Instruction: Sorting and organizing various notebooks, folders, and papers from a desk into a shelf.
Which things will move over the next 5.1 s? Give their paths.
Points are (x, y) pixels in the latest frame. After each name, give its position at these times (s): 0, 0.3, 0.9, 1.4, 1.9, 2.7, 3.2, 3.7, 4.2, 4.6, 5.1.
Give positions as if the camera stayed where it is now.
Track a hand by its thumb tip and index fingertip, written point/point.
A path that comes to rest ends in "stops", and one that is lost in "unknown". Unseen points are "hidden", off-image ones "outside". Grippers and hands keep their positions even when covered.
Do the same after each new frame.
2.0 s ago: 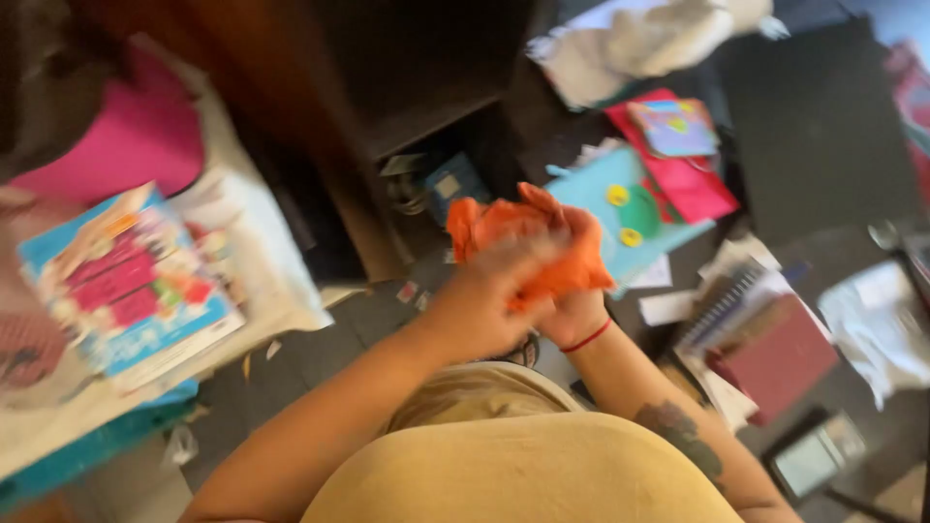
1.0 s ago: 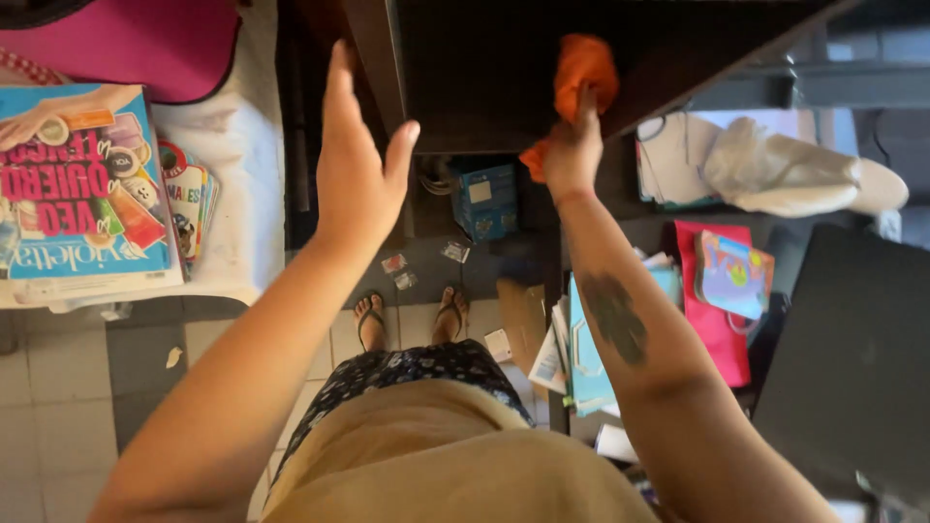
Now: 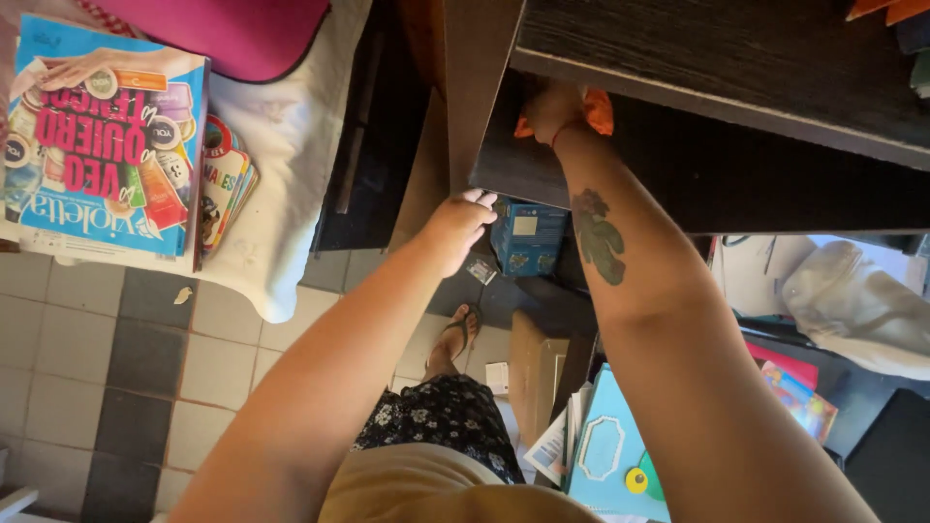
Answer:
orange cleaning cloth: (584, 113) (555, 125) (599, 179) (607, 154) (600, 142) (565, 305) (657, 255) (643, 262) (649, 268) stops
stack of magazines with blue and pink cover: (105, 141) (105, 141) (105, 141) (105, 141) (105, 141) (105, 141) (105, 141) (105, 141) (105, 141) (105, 141) (99, 164)
left hand: (495, 216)/(484, 189) (479, 207)/(484, 189) (471, 205)/(483, 201) (467, 187)/(484, 183) (473, 199)/(485, 190) (428, 311)/(439, 293) (414, 318)/(425, 305) (384, 342)/(396, 328) (347, 353)/(364, 330) (13, 226)/outside (14, 200)/(13, 182)
right hand: (536, 110)/(537, 109) (512, 119)/(496, 103) (627, 166)/(600, 154) (610, 141)/(613, 144) (539, 115)/(544, 117) (595, 282)/(594, 275) (619, 257)/(633, 236) (641, 252)/(651, 250) (588, 293)/(598, 287) (241, 269)/(241, 247) (99, 207)/(166, 186)

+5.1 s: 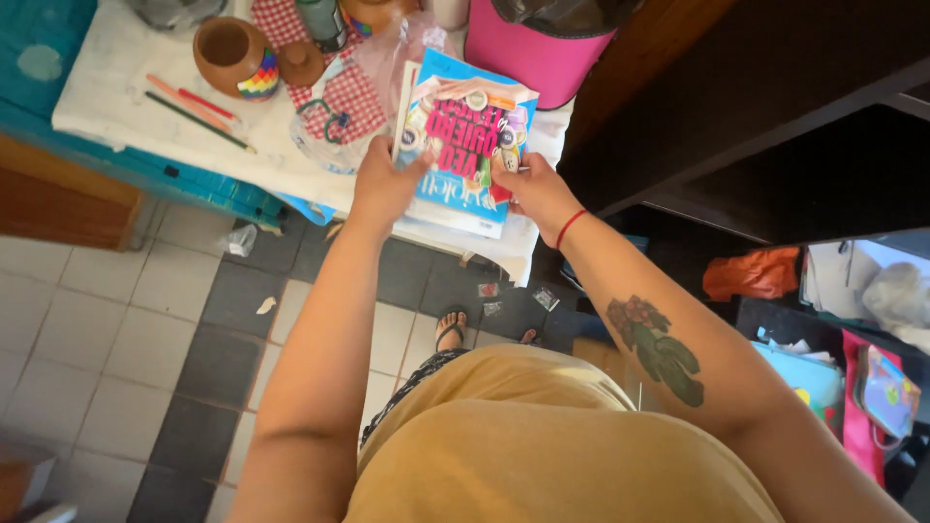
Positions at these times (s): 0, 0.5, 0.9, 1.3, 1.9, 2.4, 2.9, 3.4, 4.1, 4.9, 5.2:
stack of magazines with blue and pink cover: (462, 142) (499, 143) (493, 139) (505, 159) (728, 289) (852, 185) (831, 173) (824, 178) (800, 179) stops
light blue frog folder: (799, 384) (799, 384) (799, 384) (799, 384) (799, 384) (799, 384) (799, 384) (799, 384) (799, 384) (799, 384) (828, 425)
left hand: (437, 156)/(408, 148) (439, 187)/(420, 148) (451, 166)/(432, 110) (484, 184)/(457, 115) (694, 268)/(706, 209) (645, 300)/(652, 292) (645, 296)/(640, 292) (653, 292)/(652, 288) (679, 305)/(688, 305) (743, 395)/(755, 391) (789, 390)/(796, 358)
right hand: (490, 167)/(505, 161) (507, 173)/(504, 150) (505, 178)/(504, 128) (514, 202)/(529, 150) (722, 319)/(738, 329) (839, 204)/(833, 221) (839, 174)/(839, 179) (818, 172)/(818, 185) (800, 395)/(800, 390) (833, 469)/(855, 482) (799, 470)/(810, 486)

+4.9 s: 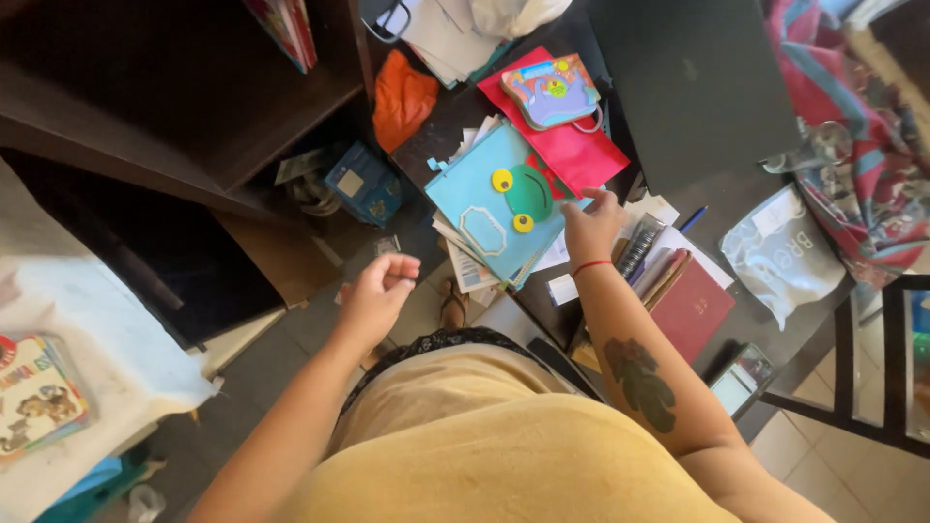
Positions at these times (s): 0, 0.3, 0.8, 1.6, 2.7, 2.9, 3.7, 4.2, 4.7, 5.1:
light blue frog folder: (504, 200) (512, 196) (522, 198) (586, 205) outside hidden outside outside outside outside
left hand: (406, 287)/(416, 266) (450, 220)/(432, 187) (478, 185)/(456, 182) (544, 172)/(540, 155) (57, 157)/outside (174, 257)/(80, 189) outside outside outside outside
right hand: (561, 208)/(581, 198) (551, 231)/(575, 225) (549, 231)/(574, 218) (597, 233)/(611, 196) outside outside outside outside outside (492, 148)/(485, 129)

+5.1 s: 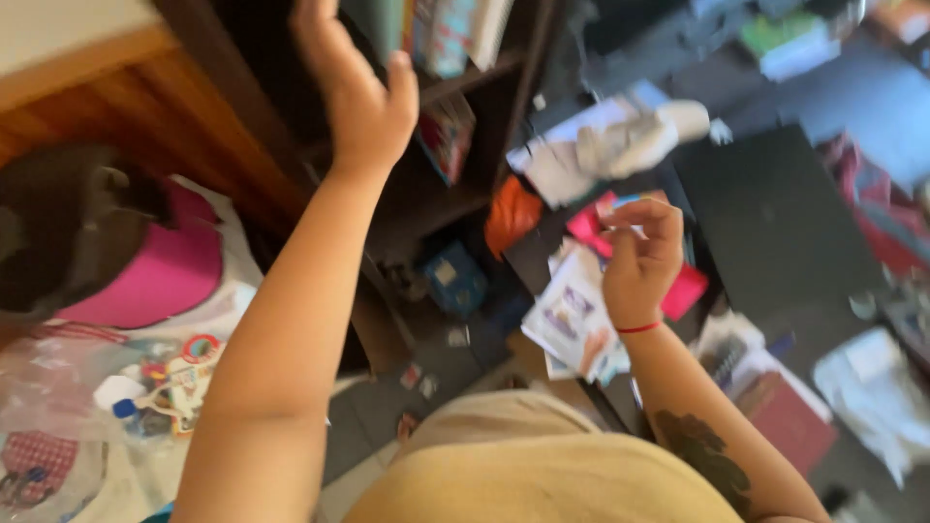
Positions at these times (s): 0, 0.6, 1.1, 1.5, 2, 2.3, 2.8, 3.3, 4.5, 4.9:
notepad with paint advertisement cover: (573, 312) (593, 304) (576, 287) (627, 309) (637, 316) (667, 300) (630, 335) (681, 311) (710, 316) (707, 315)
spiral notebook with blue sky cover: (655, 298) (655, 298) (655, 298) (655, 298) (655, 298) (604, 295) (597, 282) (644, 288) (673, 290) (672, 288)
white note sheets with gray header: hidden hidden hidden hidden hidden (604, 254) (604, 254) (604, 254) (608, 285) (621, 278)
left hand: (401, 60)/(335, 1) (552, 326)/(535, 302) (533, 309)/(521, 299) (566, 331)/(563, 313) (591, 312)/(596, 276) (557, 333)/(550, 295) (576, 322)/(557, 325) (620, 300)/(623, 319) (591, 313)/(576, 298) (611, 312)/(599, 292)
right hand: (624, 235)/(624, 220) (625, 364)/(630, 340) (627, 358)/(645, 340) (680, 316)/(644, 322) (631, 330)/(648, 319) (663, 323)/(672, 316) (647, 346)/(650, 352) (686, 317)/(674, 326) (710, 321)/(697, 332) (707, 323)/(697, 333)

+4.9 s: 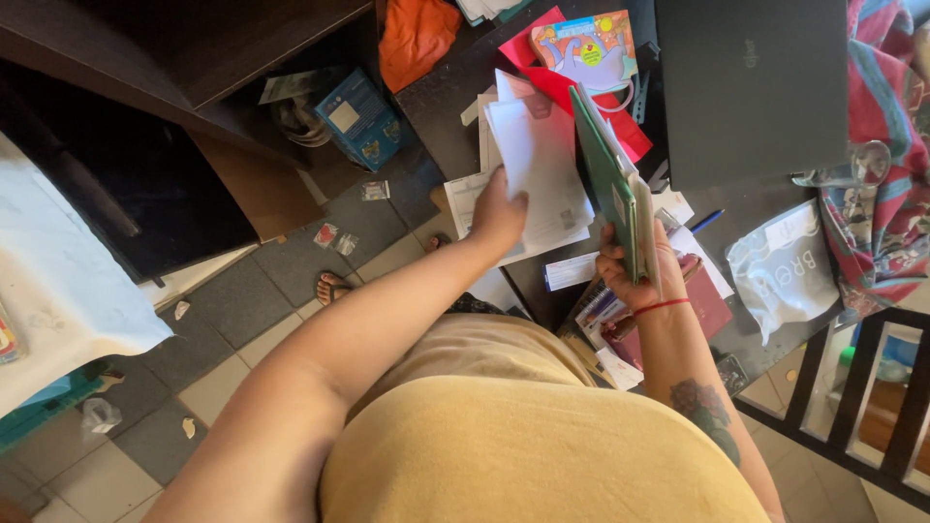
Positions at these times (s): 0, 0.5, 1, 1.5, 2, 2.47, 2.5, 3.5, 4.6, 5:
notepad with paint advertisement cover: (639, 203) (571, 224) (557, 224) (562, 219) (570, 213) (570, 213) (570, 213) (557, 197) (595, 151) (611, 136)
spiral notebook with blue sky cover: (604, 177) (521, 184) (509, 194) (645, 243) stops
white note sheets with gray header: (538, 167) (431, 169) (383, 148) (551, 214) (696, 202) (684, 184) (704, 171) (724, 241) (740, 291) (594, 252)
left hand: (527, 196)/(517, 167) (408, 206)/(392, 184) (367, 196)/(342, 170) (496, 224)/(497, 196) (581, 178)/(589, 151) (548, 190)/(555, 135) (544, 206)/(541, 144) (513, 211)/(494, 210) (557, 115)/(547, 129) (569, 67)/(562, 85)
right hand: (637, 214)/(623, 224) (598, 230)/(599, 227) (574, 226)/(582, 236) (591, 199)/(566, 193) (621, 210)/(640, 196) (633, 191)/(646, 182) (644, 190)/(655, 182) (653, 254)/(642, 257) (675, 283)/(666, 276) (598, 259)/(598, 264)

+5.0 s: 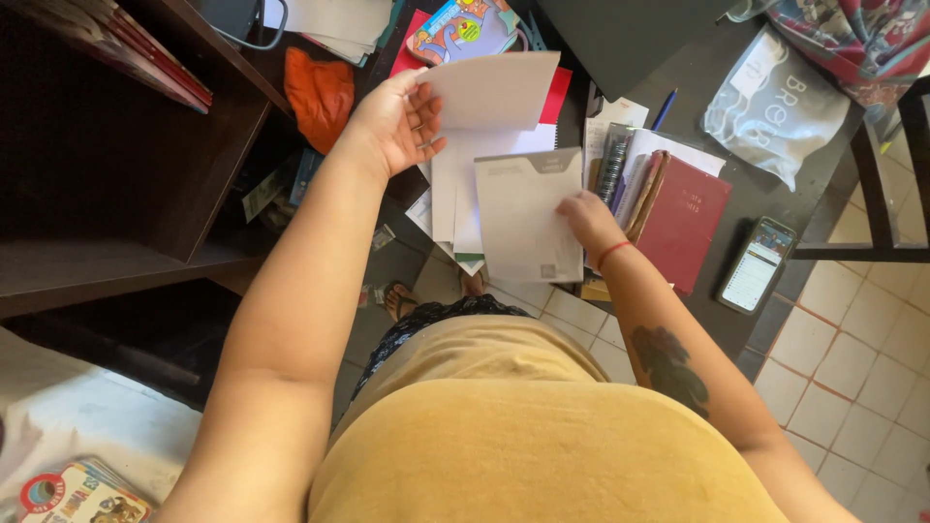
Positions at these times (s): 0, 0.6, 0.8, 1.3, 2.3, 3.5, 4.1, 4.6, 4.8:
notepad with paint advertisement cover: (491, 109) (487, 105) (496, 124) (473, 157) (483, 162) hidden (467, 150) (475, 160) (476, 160)
white note sheets with gray header: (529, 215) (577, 206) (631, 209) (621, 230) (610, 235) (528, 211) (504, 226) (502, 232) (508, 234)
left hand: (427, 72)/(430, 89) (440, 82)/(437, 77) (457, 111)/(458, 107) (514, 203)/(529, 175) (527, 194)/(519, 157) unknown
right hand: (563, 208)/(566, 211) (584, 194)/(571, 187) (616, 192)/(607, 192) (614, 193)/(589, 196) (610, 189)/(584, 205) (571, 212)/(566, 204) (545, 208)/(529, 192) (533, 212)/(515, 200) (539, 219)/(523, 208)

